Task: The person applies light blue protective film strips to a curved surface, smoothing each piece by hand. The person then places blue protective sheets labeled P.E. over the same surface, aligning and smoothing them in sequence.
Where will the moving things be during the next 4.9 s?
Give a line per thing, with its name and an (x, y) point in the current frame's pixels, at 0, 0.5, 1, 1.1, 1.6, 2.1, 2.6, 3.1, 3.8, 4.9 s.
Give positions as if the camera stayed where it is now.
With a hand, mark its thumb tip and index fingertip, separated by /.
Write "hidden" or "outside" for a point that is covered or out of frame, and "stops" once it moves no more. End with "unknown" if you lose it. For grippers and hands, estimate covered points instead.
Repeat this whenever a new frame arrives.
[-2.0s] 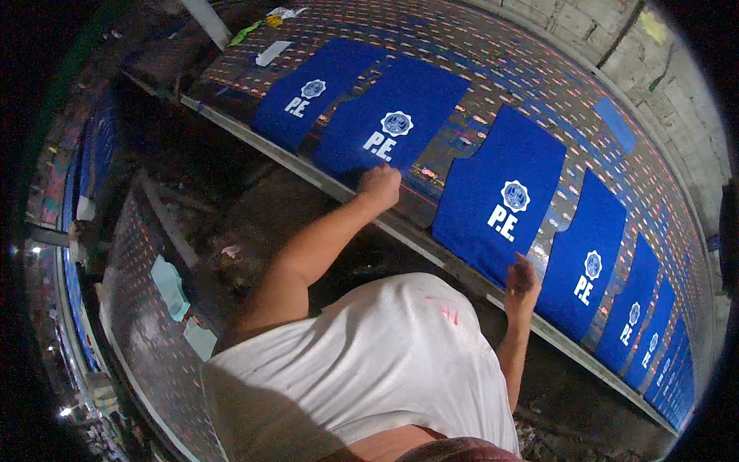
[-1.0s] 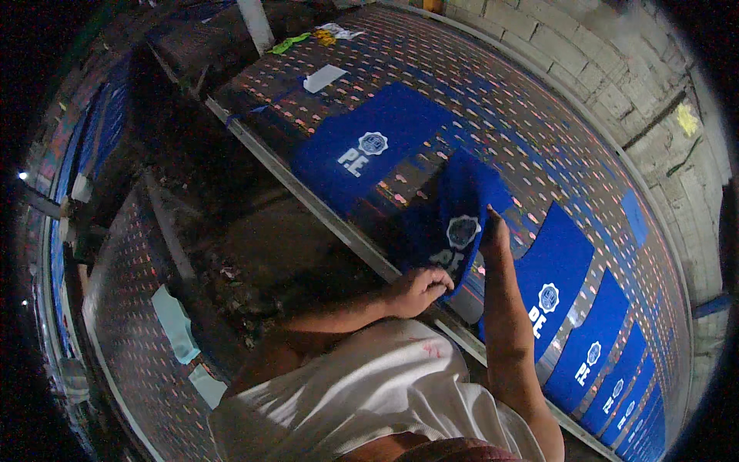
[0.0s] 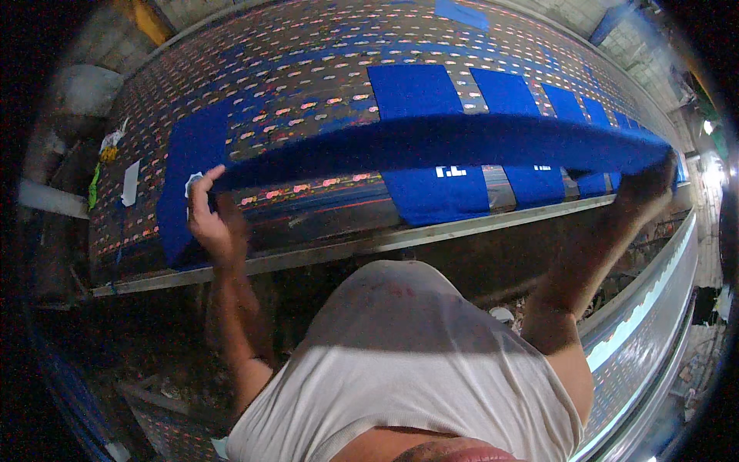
blue P.E. fabric panel: (439, 141) (499, 195) (473, 139) (463, 150) (429, 171) (406, 166) stops
blue P.E. fabric panel: (191, 173) (191, 173) (191, 173) (191, 173) (191, 173) (195, 187) (174, 187) (198, 265) (328, 116) (426, 147)
left hand: (229, 187)/(223, 173) (275, 193)/(288, 173) (218, 191)/(221, 172) (230, 203)/(233, 187) (234, 235)/(229, 222) (225, 232)/(221, 231) (182, 220)/(181, 218) (191, 327)/(181, 322) (130, 228)/(124, 214) (211, 204)/(210, 191)
right hand: (646, 153)/(657, 146) (640, 171)/(635, 166) (571, 150)/(565, 154) (556, 158)/(553, 160) (566, 175)/(571, 169) (532, 143)/(535, 130) (295, 199)/(292, 196) (227, 192)/(233, 208) (571, 86)/(573, 79) (543, 155)/(545, 145)

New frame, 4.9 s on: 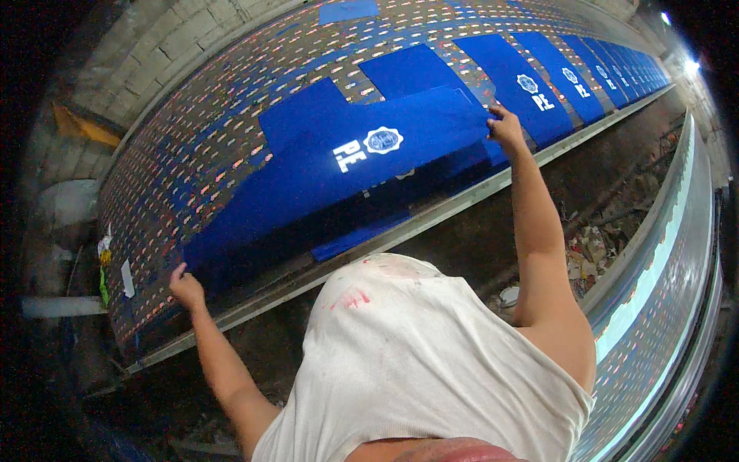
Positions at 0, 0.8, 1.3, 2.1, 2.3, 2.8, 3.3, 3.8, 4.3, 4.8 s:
blue P.E. fabric panel: (335, 167) (364, 178) (364, 176) (339, 179) (314, 179) (249, 134) (414, 161) (603, 203) (581, 114) (589, 111)
left hand: (184, 273)/(181, 263) (214, 278)/(212, 270) (221, 279)/(220, 272) (285, 259)/(276, 245) (295, 267)/(268, 244) (236, 256)/(227, 247) (193, 256)/(180, 242) (323, 146)/(303, 125) (346, 98)/(326, 89) (426, 124)/(438, 99)
right hand: (485, 120)/(486, 106) (504, 150)/(503, 138) (496, 145)/(509, 142) (503, 126)/(506, 119) (466, 68)/(467, 53) unknown

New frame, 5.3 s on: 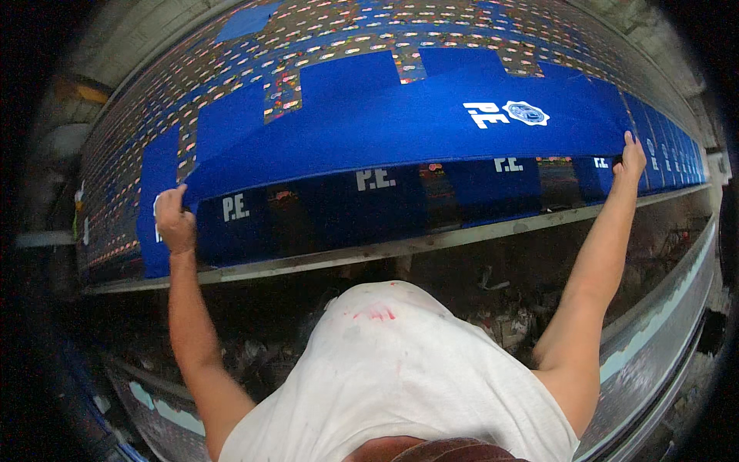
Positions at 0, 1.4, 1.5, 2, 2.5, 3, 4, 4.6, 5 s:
blue P.E. fabric panel: (410, 127) (271, 205) (271, 205) (271, 205) (271, 205) (271, 205) hidden hidden hidden
blue P.E. fabric panel: (158, 191) (164, 205) (158, 205) (158, 242) (139, 188) (194, 272) (453, 166) (445, 173) (439, 170)
left hand: (180, 208)/(184, 185) (179, 242)/(178, 243) (166, 241)/(167, 241) (181, 291)/(180, 283) (114, 293)/(108, 281) (143, 243)/(136, 222) (225, 233)/(220, 210) (234, 232)/(229, 223) (233, 236)/(221, 226)
right hand: (628, 128)/(628, 129) (427, 150)/(420, 137) (355, 165)/(348, 157) (199, 205)/(204, 222) (157, 97)/(157, 88) (698, 219)/(691, 190) (584, 172)/(584, 174) (574, 172)/(583, 164) (574, 172)/(582, 164)

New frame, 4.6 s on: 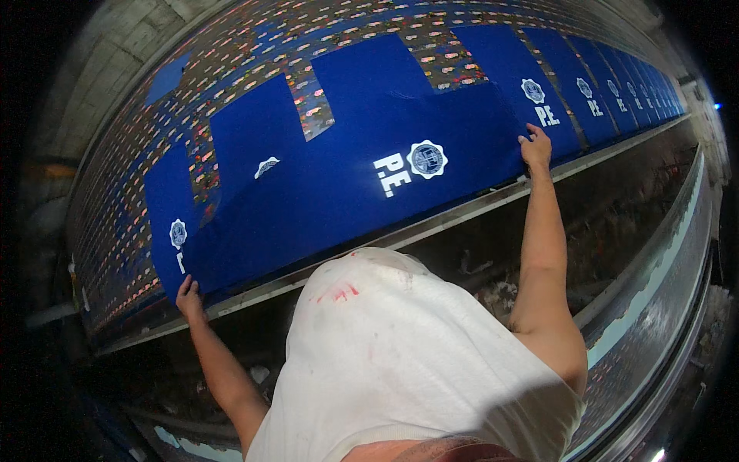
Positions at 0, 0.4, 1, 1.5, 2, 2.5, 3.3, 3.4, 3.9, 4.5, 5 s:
blue P.E. fabric panel: (352, 185) (349, 182) (331, 202) (230, 255) (230, 255) (230, 255) (230, 255) (230, 255) (230, 255) (230, 255) hidden
blue P.E. fabric panel: (173, 222) (173, 222) (181, 227) (176, 232) (163, 284) (164, 329) (214, 251) (207, 242) (198, 237) (309, 207) (354, 169)
left hand: (196, 281)/(192, 273) (198, 284)/(187, 277) (188, 287)/(178, 293) (164, 280)/(168, 275) (122, 315)/(127, 299) (138, 366)/(133, 359) (234, 296)/(212, 275) (232, 291)/(209, 273) (148, 301)/(141, 293) (150, 270)/(146, 249) (186, 283)/(178, 266)
right hand: (519, 137)/(528, 125) (520, 136)/(529, 125) (541, 137)/(546, 127) (376, 167)/(365, 154) (198, 250)/(206, 257) (167, 225)/(171, 224) (241, 160)/(244, 157) (217, 144)/(219, 141) (372, 46)/(350, 34) (585, 125)/(586, 122) (537, 126)/(538, 128)

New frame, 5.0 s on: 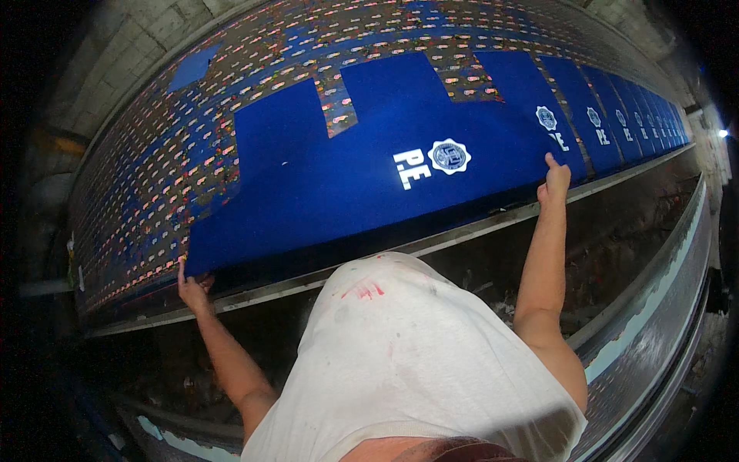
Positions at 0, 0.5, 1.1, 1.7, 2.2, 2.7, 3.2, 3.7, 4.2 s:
blue P.E. fabric panel: (375, 179) (395, 186) (395, 182) (368, 197) (276, 208) (269, 212) (507, 271) (630, 271) (655, 210)
left hand: (190, 278)/(183, 259) (195, 281)/(189, 271) (200, 285)/(187, 277) (256, 273)/(251, 260) (284, 274)/(253, 249) (208, 264)/(199, 252) (238, 226)/(217, 210) (460, 152)/(440, 117) (516, 107)/(512, 86)
right hand: (546, 150)/(547, 151) (527, 168)/(535, 158) (531, 164)/(542, 154) (529, 161)/(535, 158) outside unknown

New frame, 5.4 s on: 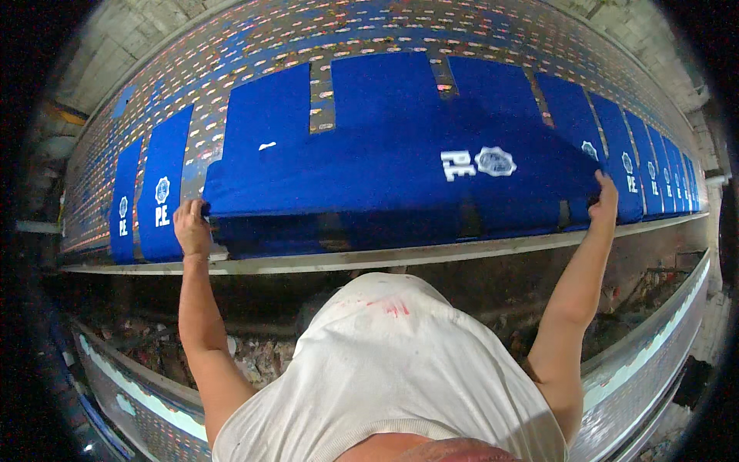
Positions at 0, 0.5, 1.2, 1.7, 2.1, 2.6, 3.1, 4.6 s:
blue P.E. fabric panel: (398, 167) (363, 182) (169, 239) (169, 239) (169, 239) (169, 239) hidden hidden
blue P.E. fabric panel: (163, 187) (163, 187) (156, 191) (171, 251) (145, 171) (283, 208) (364, 179) (389, 176)
left hand: (196, 211)/(200, 198) (203, 228)/(205, 221) (157, 225)/(160, 220) (153, 311)/(149, 303) (111, 254)/(104, 245) (140, 217)/(137, 198) (145, 191)/(147, 178) (208, 216)/(199, 206)
right hand: (598, 168)/(599, 167) (591, 200)/(597, 194) (319, 183)/(315, 170) (190, 190)/(192, 193) (172, 62)/(192, 49) (702, 286)/(699, 274) (633, 185)/(639, 185) (577, 197)/(591, 190)

